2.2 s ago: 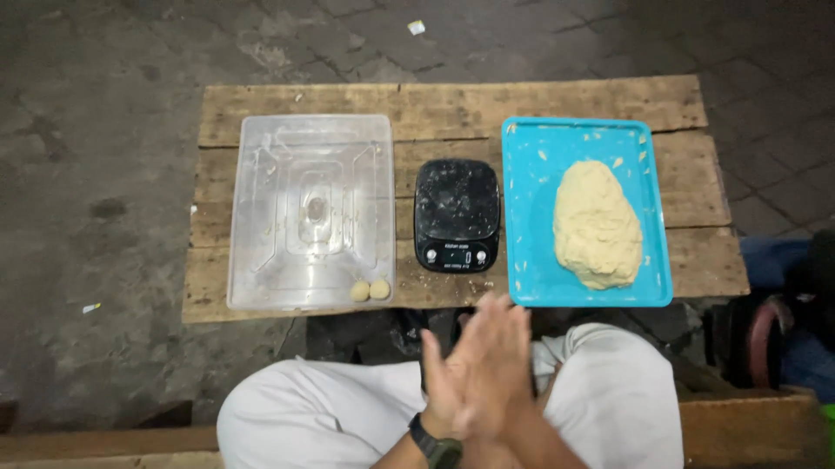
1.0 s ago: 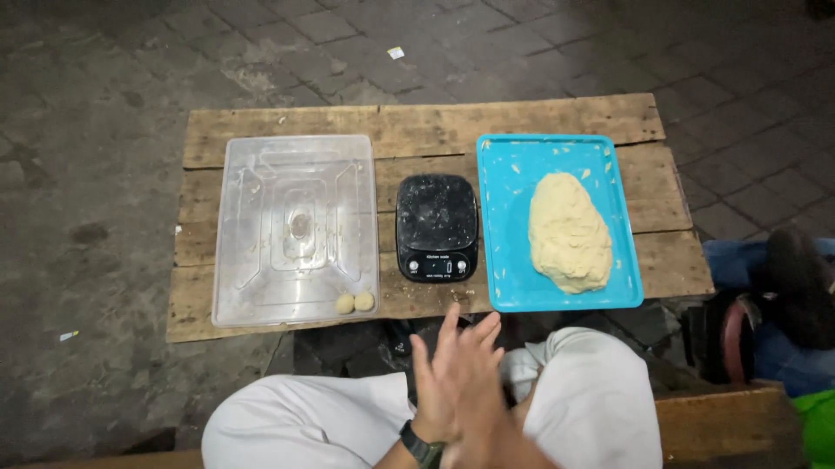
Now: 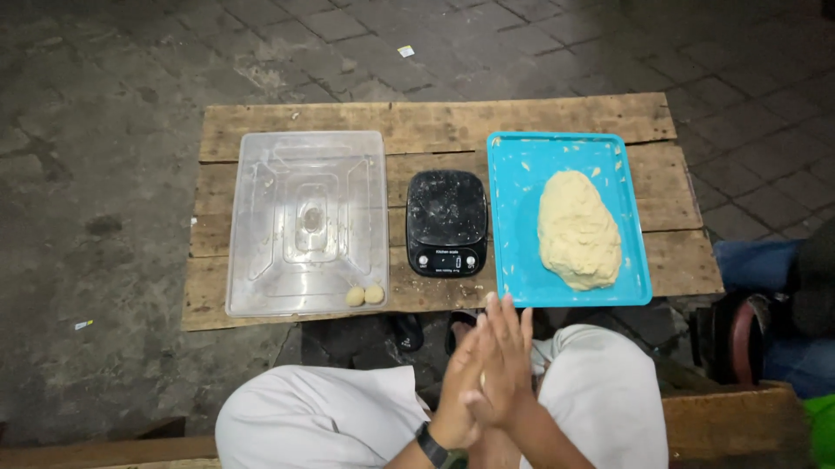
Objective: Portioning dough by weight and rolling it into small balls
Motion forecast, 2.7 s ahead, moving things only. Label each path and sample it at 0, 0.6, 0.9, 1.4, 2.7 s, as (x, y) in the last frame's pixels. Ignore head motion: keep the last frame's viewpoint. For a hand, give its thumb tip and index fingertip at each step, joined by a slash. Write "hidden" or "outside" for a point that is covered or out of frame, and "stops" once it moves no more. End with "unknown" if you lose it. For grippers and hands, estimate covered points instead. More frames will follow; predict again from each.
small dough ball: (483, 380) (442, 337) (436, 331) (434, 336) (454, 368)
left hand: (463, 388)/(478, 319) (434, 307)/(451, 301) (436, 306)/(435, 295) (421, 306)/(442, 299) (445, 329)/(456, 331)
right hand: (482, 375)/(504, 303) (495, 314)/(513, 298) (490, 316)/(494, 325) (515, 314)/(512, 347) (455, 374)/(469, 299)

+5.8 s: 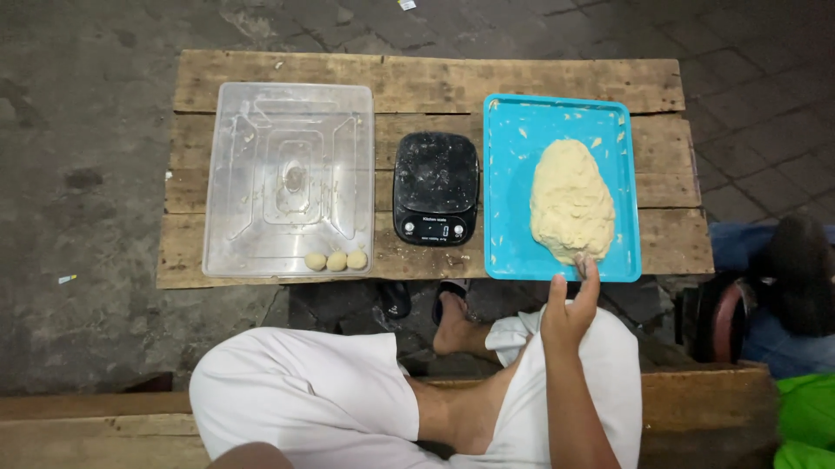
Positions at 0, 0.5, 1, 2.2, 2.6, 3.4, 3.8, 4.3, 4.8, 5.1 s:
large lump of dough: (571, 202) (571, 202) (571, 202) (568, 203) (585, 211) (584, 213) (580, 211) (579, 201) (584, 215) (585, 214)
right hand: (558, 275)/(589, 258) (559, 278)/(591, 259) (561, 261)/(588, 249) (568, 175)/(583, 156) (566, 236)/(589, 208) (547, 248)/(577, 212) (553, 245)/(573, 199) (583, 183)/(599, 149) (559, 267)/(581, 212) (613, 207)/(633, 166)

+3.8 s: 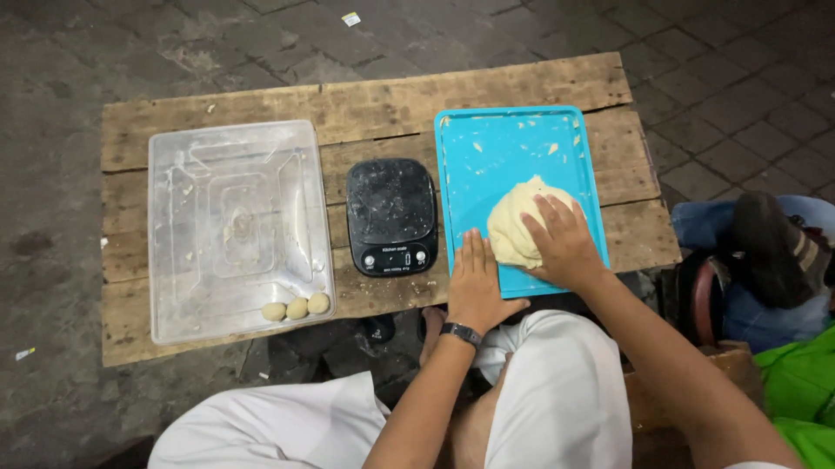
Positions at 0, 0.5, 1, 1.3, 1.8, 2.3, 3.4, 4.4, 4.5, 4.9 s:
left hand: (527, 308)/(487, 240) (519, 302)/(487, 239) (512, 287)/(487, 240) (515, 286)/(487, 240) (511, 307)/(497, 241) (510, 306)/(497, 254) (527, 283)/(503, 225) (503, 238)/(456, 190) (515, 238)/(478, 189) (521, 246)/(511, 205)
right hand: (510, 263)/(522, 213) (534, 191)/(545, 154) (521, 284)/(531, 227) (561, 220)/(573, 176) (558, 202)/(572, 199) (500, 242)/(538, 209) (555, 191)/(566, 159) (612, 222)/(628, 202) (586, 232)/(597, 221) (557, 215)/(559, 213)

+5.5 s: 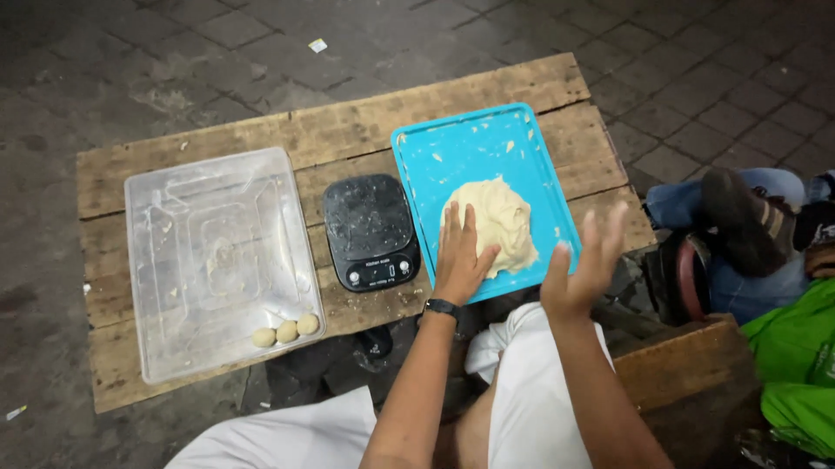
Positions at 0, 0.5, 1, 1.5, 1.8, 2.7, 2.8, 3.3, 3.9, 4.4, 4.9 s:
small torn piece of dough: hidden hidden hidden hidden hidden hidden hidden (538, 261) (558, 231) (501, 222) (391, 230)
left hand: (499, 247)/(470, 206) (501, 246)/(459, 204) (507, 269)/(477, 201) (522, 258)/(504, 197) (521, 262)/(512, 193) (525, 250)/(504, 189) (523, 251)/(504, 188) (512, 251)/(505, 188) (531, 245)/(491, 176) (473, 202)/(498, 195) (403, 224)/(397, 222)
right hand: (557, 244)/(590, 211) (498, 196)/(484, 190) (502, 250)/(501, 207) (517, 246)/(509, 217) (520, 244)/(520, 206) (531, 225)/(522, 209) (542, 228)/(538, 225) (537, 272)/(542, 273) (616, 247)/(556, 209) (514, 260)/(512, 211) (493, 245)/(539, 201)

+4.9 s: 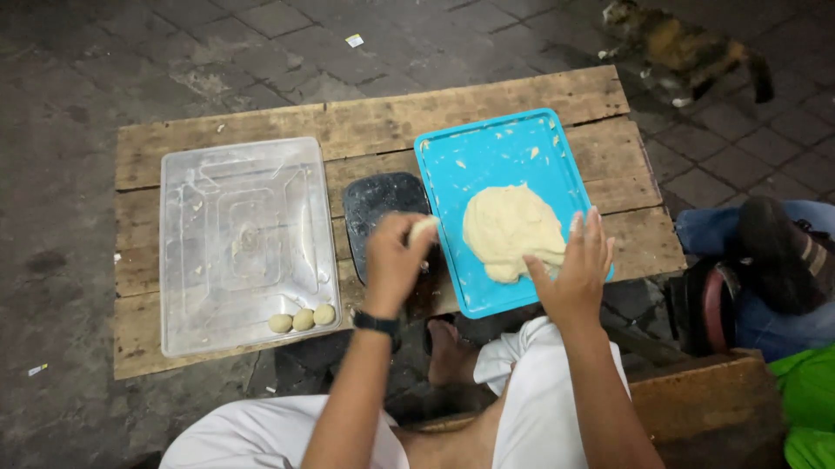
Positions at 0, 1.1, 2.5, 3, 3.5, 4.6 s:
small torn piece of dough: (421, 231) (390, 221) (380, 222) (385, 217) (405, 228) hidden
left hand: (434, 226)/(428, 223) (362, 248)/(357, 251) (359, 255)/(355, 243) (385, 231)/(361, 192) (405, 238)/(400, 227) (400, 206)/(394, 174)
right hand: (523, 256)/(576, 215) (501, 278)/(547, 236) (380, 239)/(378, 212) (387, 217)/(396, 202) (410, 224)/(409, 226) (512, 212)/(526, 191)

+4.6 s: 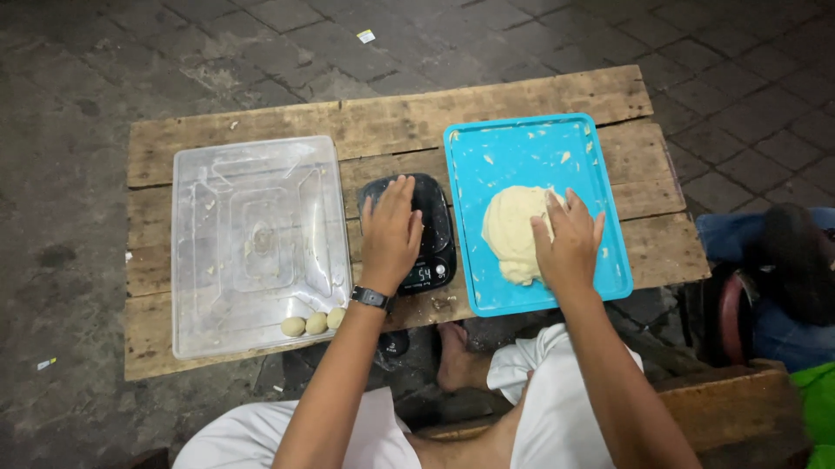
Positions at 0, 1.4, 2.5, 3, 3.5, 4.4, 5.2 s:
small torn piece of dough: hidden (400, 218) (406, 247) (421, 238) (416, 231) (409, 218) (397, 222)
left hand: (418, 212)/(413, 179) (375, 234)/(375, 218) (422, 253)/(400, 218) (418, 249)/(418, 234) (411, 230)/(411, 228) (417, 224)/(408, 193) (372, 233)/(381, 218)
right hand: (532, 219)/(547, 198) (398, 223)/(406, 211) (416, 252)/(421, 221) (418, 247)/(424, 237) (534, 227)/(538, 225) (568, 223)/(579, 209) (435, 239)/(437, 225)

